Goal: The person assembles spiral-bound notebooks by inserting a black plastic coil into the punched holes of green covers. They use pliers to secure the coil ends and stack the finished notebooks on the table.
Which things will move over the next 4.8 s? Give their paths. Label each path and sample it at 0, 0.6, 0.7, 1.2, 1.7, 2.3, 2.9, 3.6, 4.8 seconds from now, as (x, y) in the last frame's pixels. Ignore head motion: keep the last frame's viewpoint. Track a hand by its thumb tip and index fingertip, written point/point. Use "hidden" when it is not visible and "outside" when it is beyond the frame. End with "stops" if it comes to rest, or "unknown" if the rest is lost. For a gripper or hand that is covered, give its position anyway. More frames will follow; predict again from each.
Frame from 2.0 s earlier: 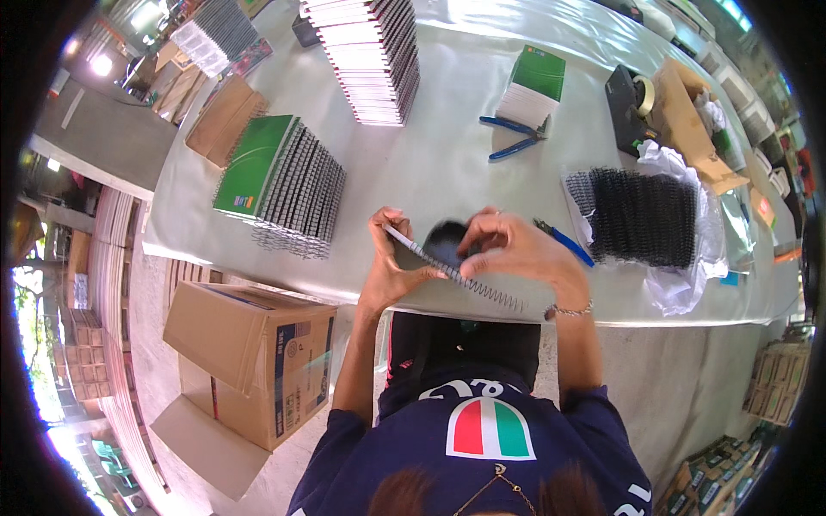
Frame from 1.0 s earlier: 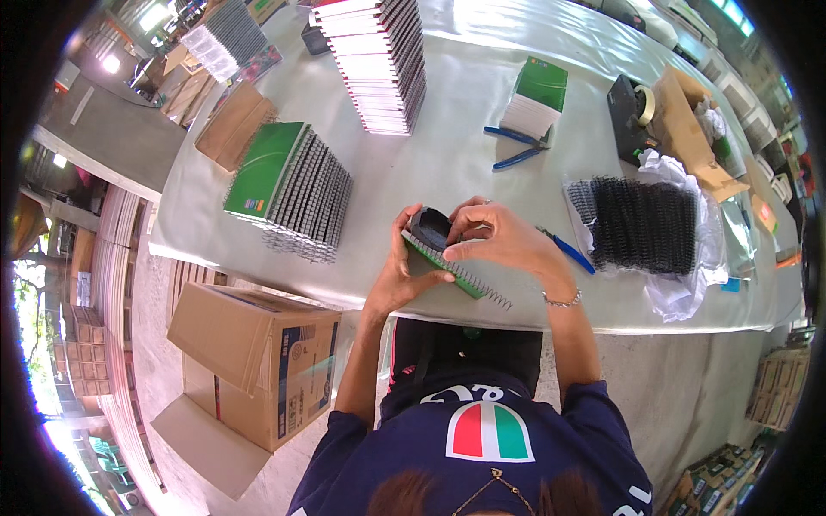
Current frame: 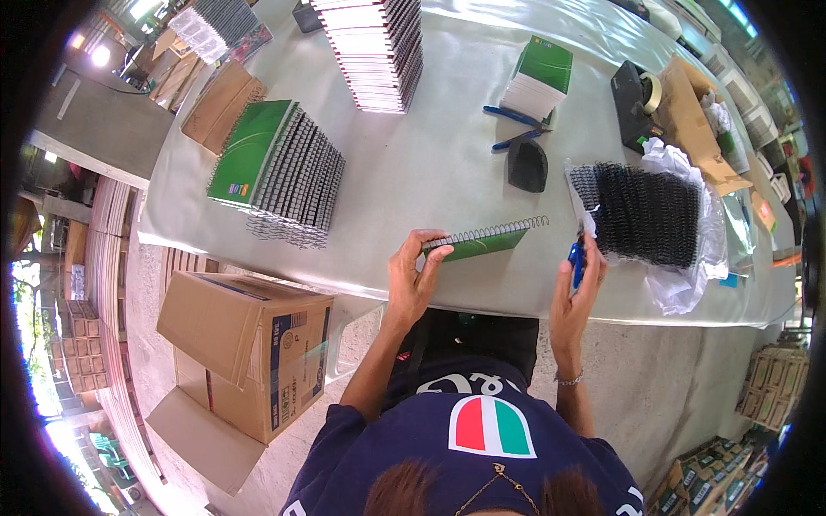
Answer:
green notebook: (478, 243) (481, 242) (482, 241) (458, 237) (199, 132) (246, 159) (248, 151) stops
green notebook: (545, 63) (545, 63) (545, 63) (545, 63) (545, 63) (545, 63) (545, 63) (570, 66) (454, 234)
blue-handled pliers: (577, 261) (447, 289) (448, 290) (481, 304) (545, 246) (548, 247) (570, 246) stops
black spiral coil: (485, 232) (486, 231) (487, 229) (462, 219) (199, 89) hidden hidden hidden hidden
left hand: (448, 247)/(439, 235) (440, 255)/(445, 239) (437, 257)/(444, 238) (429, 253)/(425, 233) (145, 137)/(154, 113) (283, 90)/(314, 94) (298, 97)/(320, 98) (426, 140)/(451, 102) (497, 259)/(468, 234)
right hand: (558, 264)/(580, 235) (449, 305)/(457, 264) (450, 305)/(458, 264) (493, 291)/(486, 270) (545, 246)/(553, 223) (546, 246)/(555, 222) (575, 159)/(574, 144) (573, 86)/(578, 83) (677, 249)/(682, 246)

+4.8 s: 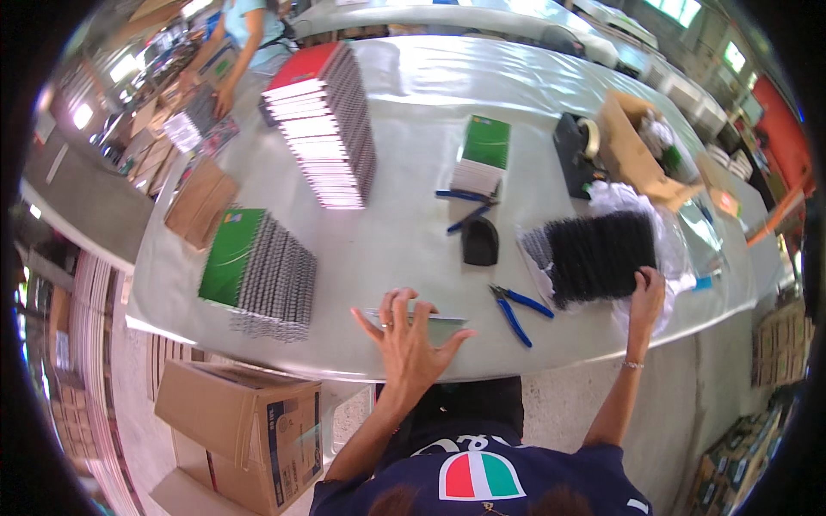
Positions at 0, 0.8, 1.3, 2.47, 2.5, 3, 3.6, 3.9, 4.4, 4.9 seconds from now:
black rubber pad: (480, 241) (480, 241) (480, 241) (480, 241) (480, 241) (480, 241) (477, 246) (473, 304) (452, 303) (459, 306)
black spiral coil: hidden (503, 305) (482, 307) (482, 292) (482, 292) (480, 318) (482, 317) (482, 319) (484, 327) (486, 319)
left hand: (463, 331)/(433, 315) (459, 318)/(430, 310) (460, 318)/(430, 309) (424, 309)/(392, 284) (425, 310)/(394, 287) (418, 315)/(392, 294) (414, 313)/(389, 291) (413, 313)/(378, 282) (416, 316)/(379, 278) (410, 314)/(385, 289)
right hand: (639, 275)/(644, 270) (495, 308)/(491, 296) (477, 312)/(473, 302) (465, 299)/(464, 292) (464, 301)/(463, 295) (513, 247)/(499, 235) (496, 258)/(494, 259) (508, 287)/(492, 302) (481, 290)/(481, 301) (484, 291)/(486, 302)

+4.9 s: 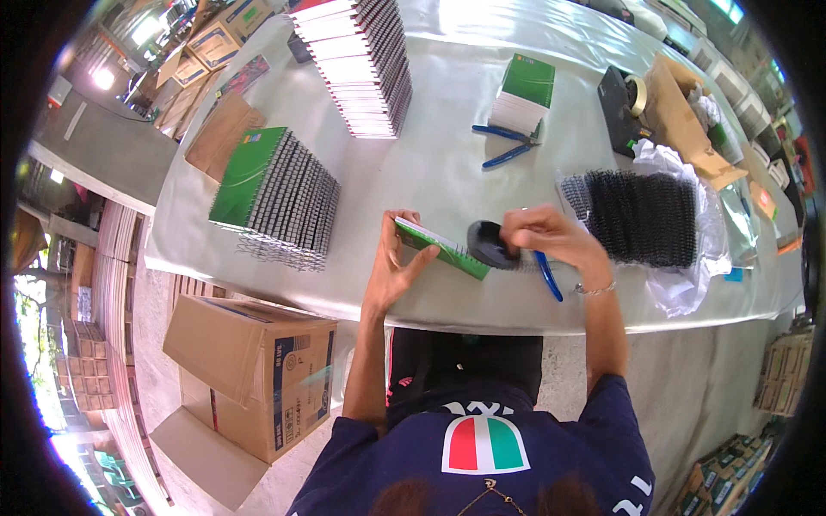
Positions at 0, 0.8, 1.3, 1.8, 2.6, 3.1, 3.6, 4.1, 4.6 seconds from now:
green notebook: (441, 249) (452, 259) (459, 256) (462, 259) (458, 266) (471, 257) (472, 264) (465, 263) (464, 263)
black rubber pad: (492, 244) (480, 233) (487, 237) (489, 221) (472, 218) (480, 213) (508, 170) stops
blue-handled pliers: (547, 273) (547, 273) (547, 273) (547, 273) (547, 273) (547, 273) (545, 258) (476, 291) (440, 300)
black spiral coil: (519, 264) (507, 282) (510, 272) (494, 261) (479, 257) (479, 244) (470, 244) (467, 251) (466, 249)
left hand: (439, 249)/(414, 221) (442, 260)/(429, 236) (444, 257)/(434, 236) (445, 256)/(437, 215) (441, 253)/(433, 202) (441, 253)/(437, 207) (448, 257)/(445, 241) (439, 267)/(442, 257) (435, 267)/(439, 249)
right hand: (520, 230)/(521, 245) (498, 224)/(495, 239) (489, 216)/(502, 224) (477, 203)/(477, 212) (463, 187)/(479, 193) (478, 178)/(487, 187) (548, 269)/(566, 237) (475, 307)/(496, 263) (442, 318)/(456, 278)

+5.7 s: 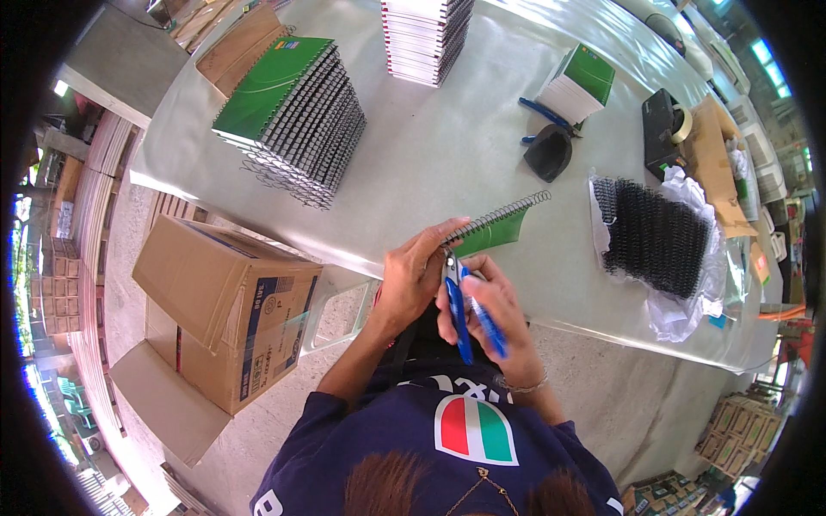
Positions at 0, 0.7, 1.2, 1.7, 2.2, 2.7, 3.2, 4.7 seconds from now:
green notebook: (488, 233) (245, 70) (269, 80) (267, 86) stops
green notebook: (589, 72) (589, 72) (589, 72) (589, 72) (591, 76) (553, 209) (467, 227) (455, 224)
blue-handled pliers: (469, 307) (574, 241) (578, 242) stops
black spiral coil: (497, 214) (206, 52) (239, 57) (242, 72) stops
left hand: (438, 246)/(459, 218) (199, 88)/(198, 74) (212, 97)/(213, 93) (215, 107)/(228, 95) (178, 162)/(167, 145) (492, 206)/(533, 180) (431, 225)/(455, 208) (506, 243)/(475, 220)
right hand: (465, 285)/(458, 270) (563, 234)/(572, 217) (561, 236)/(571, 217) (611, 160)/(608, 152) (589, 82)/(596, 90) (565, 211)/(564, 189) (685, 276)/(700, 271) (706, 281)/(707, 264)

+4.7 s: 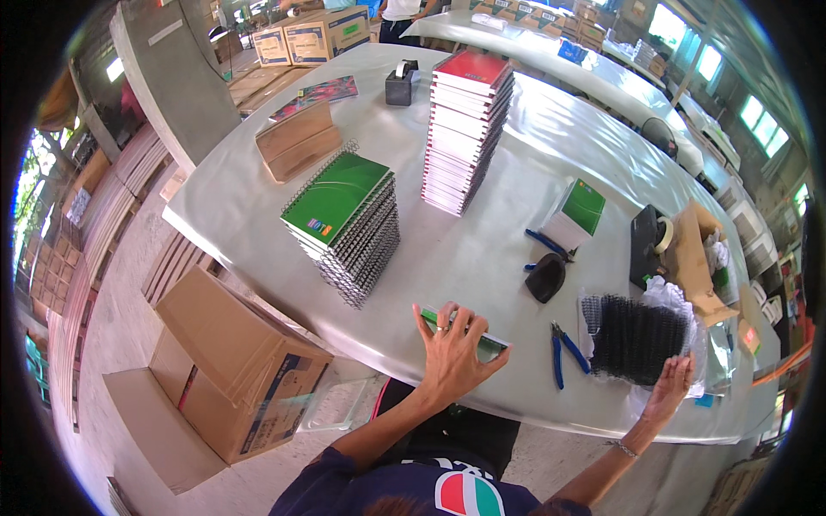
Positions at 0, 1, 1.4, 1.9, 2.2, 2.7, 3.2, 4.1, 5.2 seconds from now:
black rubber pad: (545, 277) (545, 277) (545, 277) (545, 277) (545, 277) (545, 277) (545, 277) (535, 358) (501, 333)
black spiral coil: hidden (526, 344) (524, 343) (523, 348) (524, 344) (523, 333) (492, 341) (518, 384) (510, 382)
left hand: (505, 351)/(482, 332) (504, 350)/(498, 335) (503, 347)/(500, 333) (501, 347)/(501, 332) (504, 349)/(508, 328) (500, 341)/(510, 318) (466, 336)/(453, 303) (473, 356)/(448, 312) (484, 359)/(469, 316)
right hand: (685, 367)/(686, 353) (523, 347)/(518, 338) (522, 343)/(521, 338) (520, 348)/(518, 343) (525, 340)/(522, 340) (516, 340)/(522, 335) (503, 345)/(504, 339) (553, 375)/(541, 365) (501, 361)/(520, 349)

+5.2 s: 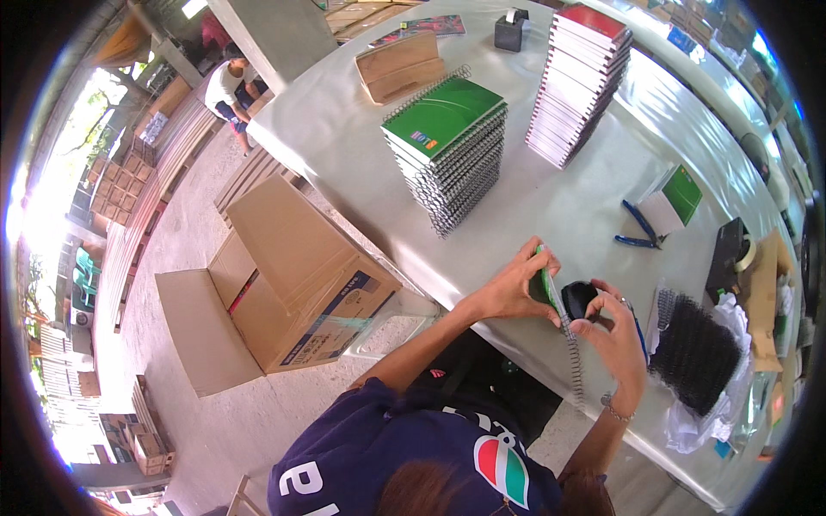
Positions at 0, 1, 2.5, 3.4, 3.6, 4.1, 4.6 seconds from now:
green notebook: (549, 290) (565, 307) (547, 286) (553, 307) (545, 306) (555, 305) (564, 298)
black rubber pad: (580, 299) (607, 320) (587, 306) (584, 281) (575, 273) (597, 257) (615, 254)
black spiral coil: (573, 355) (594, 363) (562, 343) (576, 323) (556, 321) (572, 301) (583, 294)
left hand: (554, 322)/(551, 274) (563, 325)/(568, 252) (545, 305)/(545, 264) (547, 285)/(555, 256) (543, 285)/(559, 245) (546, 282)/(559, 241) (546, 280)/(546, 268)
right hand: (572, 329)/(591, 322) (617, 333)/(599, 297) (570, 322)/(567, 290) (570, 291)/(563, 268) (565, 286)/(564, 261) (580, 269)/(596, 240) (619, 336)/(640, 320)

